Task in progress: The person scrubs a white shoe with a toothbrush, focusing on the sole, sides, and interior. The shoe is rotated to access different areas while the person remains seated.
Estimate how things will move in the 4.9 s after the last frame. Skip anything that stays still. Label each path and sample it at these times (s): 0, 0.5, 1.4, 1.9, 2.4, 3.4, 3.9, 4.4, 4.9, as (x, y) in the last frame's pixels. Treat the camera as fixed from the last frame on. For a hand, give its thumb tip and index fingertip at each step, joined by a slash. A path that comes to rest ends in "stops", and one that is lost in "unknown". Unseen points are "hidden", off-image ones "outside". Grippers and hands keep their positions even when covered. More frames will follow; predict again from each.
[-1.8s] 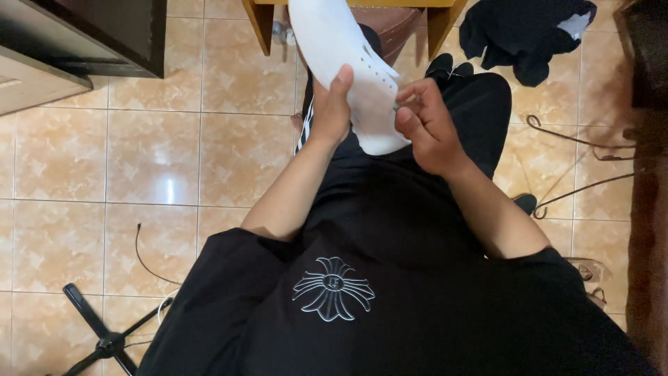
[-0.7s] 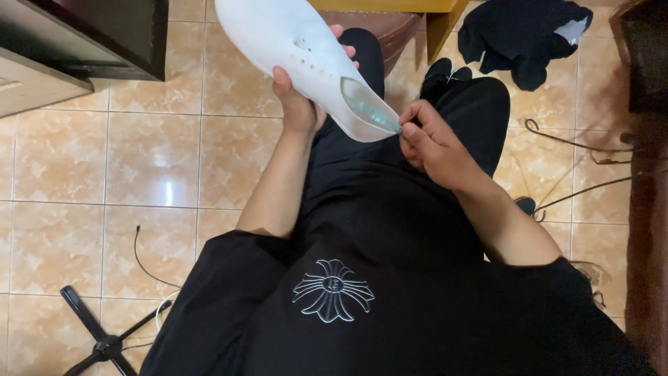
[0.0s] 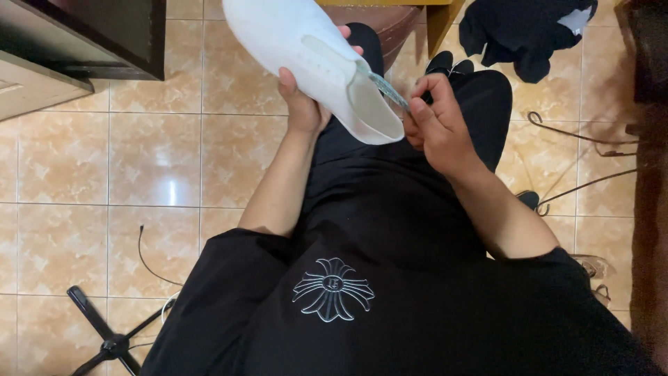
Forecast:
white shoe: (311, 57) (329, 59) (293, 50) (303, 51) (249, 44) (243, 72) (186, 85) (224, 74) (298, 76)
teal toothbrush: (392, 94) (400, 93) (394, 86) (397, 92) (400, 98) (383, 127) (376, 145) (357, 139) (370, 136)
left hand: (281, 74)/(337, 31) (321, 80)/(354, 43) (268, 62)/(307, 21) (279, 66)/(325, 25) (225, 65)/(265, 7) (214, 64)/(267, 14) (195, 64)/(254, 20) (234, 60)/(295, 20) (280, 69)/(337, 29)
right hand: (412, 101)/(413, 101) (425, 96)/(420, 93) (410, 104)/(415, 95) (406, 104)/(412, 100) (427, 116)/(429, 111) (405, 135)/(400, 134) (418, 145)/(410, 170) (391, 140)/(380, 160) (390, 134)/(373, 154)

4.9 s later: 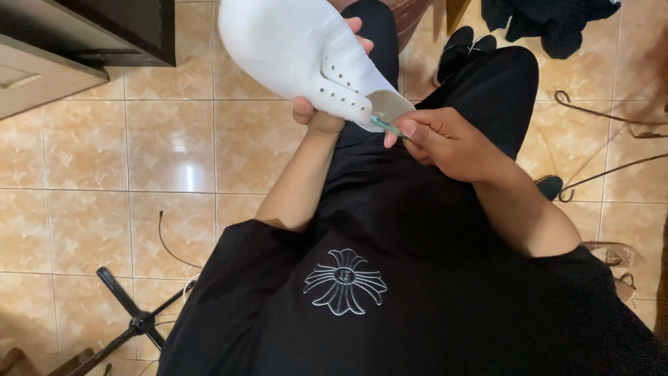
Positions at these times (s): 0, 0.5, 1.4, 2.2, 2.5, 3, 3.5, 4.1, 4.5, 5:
white shoe: (308, 63) (323, 53) (290, 45) (326, 54) (314, 54) (320, 64) (319, 67) (327, 69) (332, 72) (323, 72)
teal toothbrush: (384, 125) (395, 105) (395, 107) (402, 99) (400, 89) (411, 81) (404, 80) (418, 119) (410, 60) (404, 77)
left hand: (289, 55)/(349, 10) (302, 68)/(354, 27) (240, 39)/outside (307, 31)/(318, 14) (284, 21)/(300, 7) (291, 21)/(306, 22) (277, 19)/(294, 4) (288, 17)/outside (285, 18)/outside (284, 24)/(304, 28)
right hand: (405, 123)/(386, 145) (406, 126)/(383, 118) (430, 123)/(403, 107) (442, 116)/(417, 98) (451, 105)/(424, 87) (465, 92)/(440, 81) (457, 84)/(426, 80) (468, 111)/(439, 109) (476, 63)/(441, 53) (479, 71)/(452, 83)

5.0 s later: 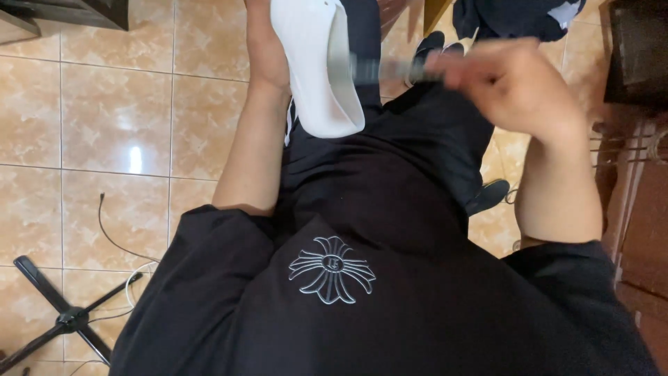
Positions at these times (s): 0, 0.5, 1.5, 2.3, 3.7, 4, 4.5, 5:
white shoe: (313, 54) (331, 53) (324, 41) (333, 41) (329, 24) (336, 30) (337, 34) (349, 33)
teal toothbrush: (397, 69) (413, 35) (395, 55) (390, 54) (386, 85) (399, 92) (394, 70) (404, 72)
left hand: outside/(297, 4) outside outside (288, 24)/(330, 5) (297, 31)/(354, 8) (318, 42)/(352, 7) (318, 48)/(350, 6) (301, 17)/outside
right hand: (469, 70)/(443, 80) (470, 52)/(451, 33) (441, 93)/(426, 66) (409, 84)/(412, 37) (379, 87)/(381, 88) (390, 84)/(387, 79) (375, 95)/(372, 81) (394, 75)/(404, 64)

